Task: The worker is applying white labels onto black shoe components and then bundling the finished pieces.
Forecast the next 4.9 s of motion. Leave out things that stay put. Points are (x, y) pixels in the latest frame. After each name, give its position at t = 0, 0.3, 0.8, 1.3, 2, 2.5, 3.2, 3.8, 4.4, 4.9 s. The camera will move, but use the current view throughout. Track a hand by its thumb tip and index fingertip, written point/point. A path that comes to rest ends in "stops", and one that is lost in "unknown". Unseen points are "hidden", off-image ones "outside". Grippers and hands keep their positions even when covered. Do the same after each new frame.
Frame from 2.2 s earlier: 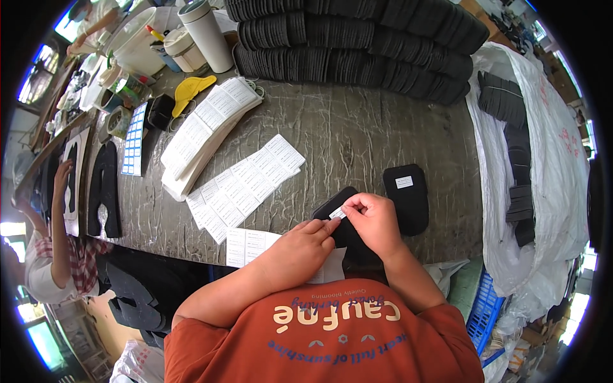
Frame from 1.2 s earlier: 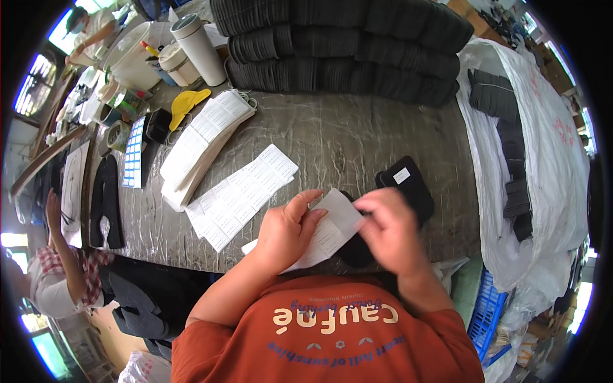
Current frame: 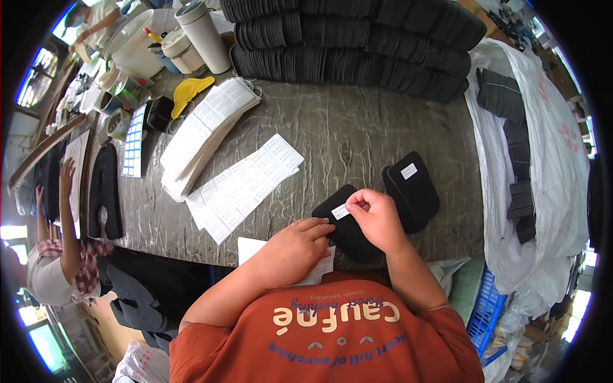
white label backing sheet: (283, 260) (282, 261) (286, 263) (288, 259) (306, 242) (284, 257) (276, 241) (314, 243) (285, 261) (276, 252)
black shoe piece: (348, 224) (346, 224) (348, 222) (354, 219) (409, 192) (409, 192) (409, 192) hidden hidden hidden
black shoe piece: hidden hidden hidden hidden (351, 220) (349, 222) (352, 222) (437, 173) stops
small white label: (340, 212) (337, 212) (337, 208) (344, 203) (406, 173) (406, 173) (406, 173) hidden hidden hidden
small white label: hidden hidden hidden hidden (342, 218) (338, 210) (343, 204) (428, 159) stops
left hand: (324, 256)/(316, 248) (324, 256)/(317, 248) (330, 253)/(323, 243) (320, 244)/(313, 238) (314, 220)/(305, 223) (328, 247)/(318, 242) (332, 245)/(323, 238) (324, 222)/(319, 223) (326, 250)/(317, 244) (329, 248)/(321, 243)
right hand: (346, 206)/(348, 205) (342, 207)/(344, 205) (344, 203)/(351, 188) (362, 187)/(370, 188) (349, 213)/(353, 214) (344, 203)/(346, 204) (350, 199)/(359, 188) (371, 206)/(374, 198) (345, 203)/(349, 206) (344, 205)/(347, 206)

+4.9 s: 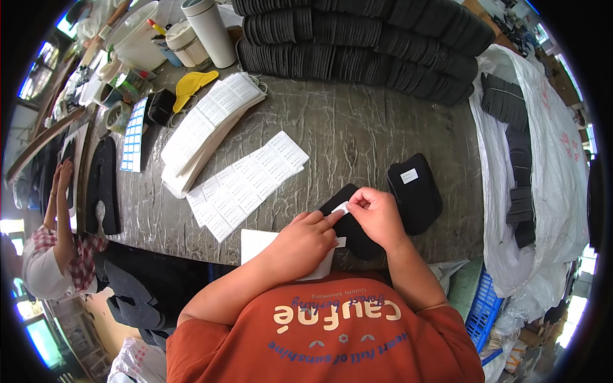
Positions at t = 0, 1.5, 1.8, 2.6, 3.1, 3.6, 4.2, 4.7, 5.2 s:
white label backing sheet: (278, 251) (302, 249) (287, 256) (278, 242) (280, 251) (319, 229) (300, 232) (296, 262) (291, 255)
black shoe piece: (351, 223) (417, 190) (417, 190) (417, 190) (417, 190) hidden hidden hidden hidden
black shoe piece: hidden (345, 212) (350, 222) (350, 222) (364, 212) (416, 189) stops
black shoe piece: hidden hidden hidden hidden hidden (346, 192) (346, 192) (348, 221) (349, 220)
small white label: (341, 209) (411, 175) (411, 175) (411, 175) (411, 175) hidden hidden hidden hidden
small white label: hidden (339, 227) (344, 208) (340, 205) (365, 194) (416, 170) stops
small white label: hidden hidden hidden hidden hidden hidden (331, 221) (339, 208) (338, 205)
left hand: (332, 248)/(323, 242) (314, 216)/(301, 228) (329, 248)/(320, 241) (337, 242)/(325, 236) (323, 239)/(313, 236) (325, 200)/(315, 202) (303, 211)/(294, 211) (324, 247)/(317, 240) (330, 245)/(321, 239)
right hand: (347, 205)/(350, 206) (348, 218)/(355, 219) (350, 202)/(353, 203) (351, 200)/(357, 193) (383, 185)/(389, 185) (330, 230)/(335, 208) (341, 216)/(346, 214) (344, 201)/(345, 201) (343, 202)/(348, 192)

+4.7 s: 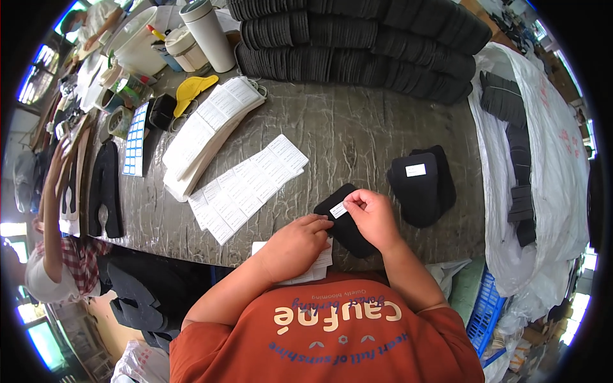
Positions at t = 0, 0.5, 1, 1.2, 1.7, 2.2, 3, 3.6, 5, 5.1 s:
white label backing sheet: (297, 264) (292, 257) (291, 257) (292, 256) (317, 245) (297, 262) (294, 260) (294, 261) (288, 258) (288, 247)
black shoe piece: (349, 222) (349, 222) (350, 218) (394, 199) (418, 187) stops
black shoe piece: hidden hidden hidden (349, 219) (341, 203) (348, 221) (353, 220) stops
small white label: (339, 210) (338, 206) (344, 202) (392, 185) (416, 168) stops
small white label: hidden hidden hidden hidden (332, 224) (346, 208) (366, 193) (350, 203) stops
small white label: hidden hidden hidden hidden hidden (348, 218) (382, 221) (364, 228) (357, 223) (356, 222)
left hand: (324, 249)/(318, 242) (330, 247)/(322, 241) (324, 244)/(317, 239) (321, 240)/(316, 235) (316, 218)/(308, 219) (329, 245)/(320, 239) (332, 243)/(324, 237) (334, 244)/(326, 237) stops
right hand: (344, 203)/(346, 203) (343, 204)/(348, 194) (357, 190)/(365, 189) (403, 174)/(412, 172) (342, 220)/(347, 218) (352, 205)/(353, 205) (371, 193)/(371, 198) (350, 203)/(355, 207) (349, 201)/(355, 205) (349, 200)/(357, 203)

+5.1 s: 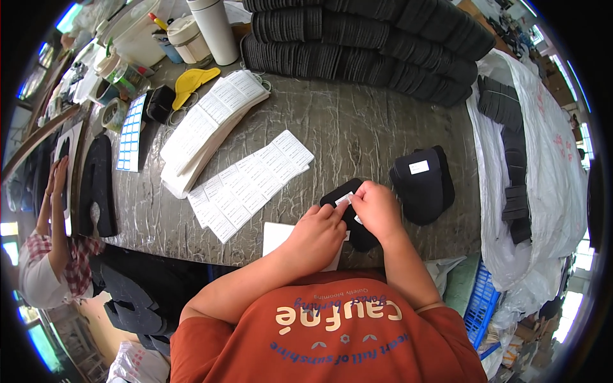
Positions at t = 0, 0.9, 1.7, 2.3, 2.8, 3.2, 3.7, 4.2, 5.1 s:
white label backing sheet: (292, 244) (292, 165) (293, 171) stops
black shoe piece: (353, 215) (417, 174) stops
small white label: (344, 199) (407, 155) stops
small white label: (358, 219) hidden hidden (518, 164) (433, 110) (355, 159) (384, 173) (420, 164) (411, 135)
bundle of black shoe pieces: hidden hidden hidden (480, 183) (400, 184) (360, 233) (352, 235) (364, 175) (362, 167)
thin rubber band: hidden hidden hidden (482, 165) (416, 160) (340, 234) (285, 183) (238, 141) hidden
left hand: (337, 240)/(333, 231) (324, 181)/(330, 154) (319, 200)/(322, 178) (339, 201)/(344, 176) (363, 189)/(352, 160) (328, 226)/(324, 225) (300, 273)/(296, 244) (257, 154)/(264, 142) (289, 105)/(274, 90)
right hand: (351, 197)/(359, 200) (508, 189)/(524, 176) (503, 195)/(515, 180) (490, 199)/(506, 169) (426, 200)/(423, 167) (363, 245)/(346, 187) (369, 252)/(375, 191) (365, 226)/(414, 179) (363, 210)/(404, 143)

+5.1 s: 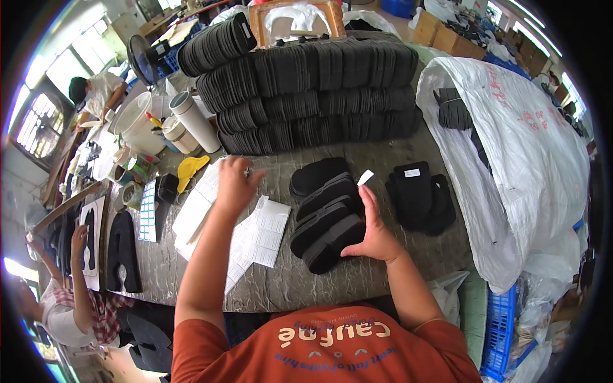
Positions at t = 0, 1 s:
small white label: (365, 178) (361, 230)
bundle of black shoe pieces: (328, 218) (332, 245)
left hand: (263, 179)/(249, 169) (319, 267)/(310, 216)
right hand: (338, 254)/(359, 187) (326, 297)/(354, 238)

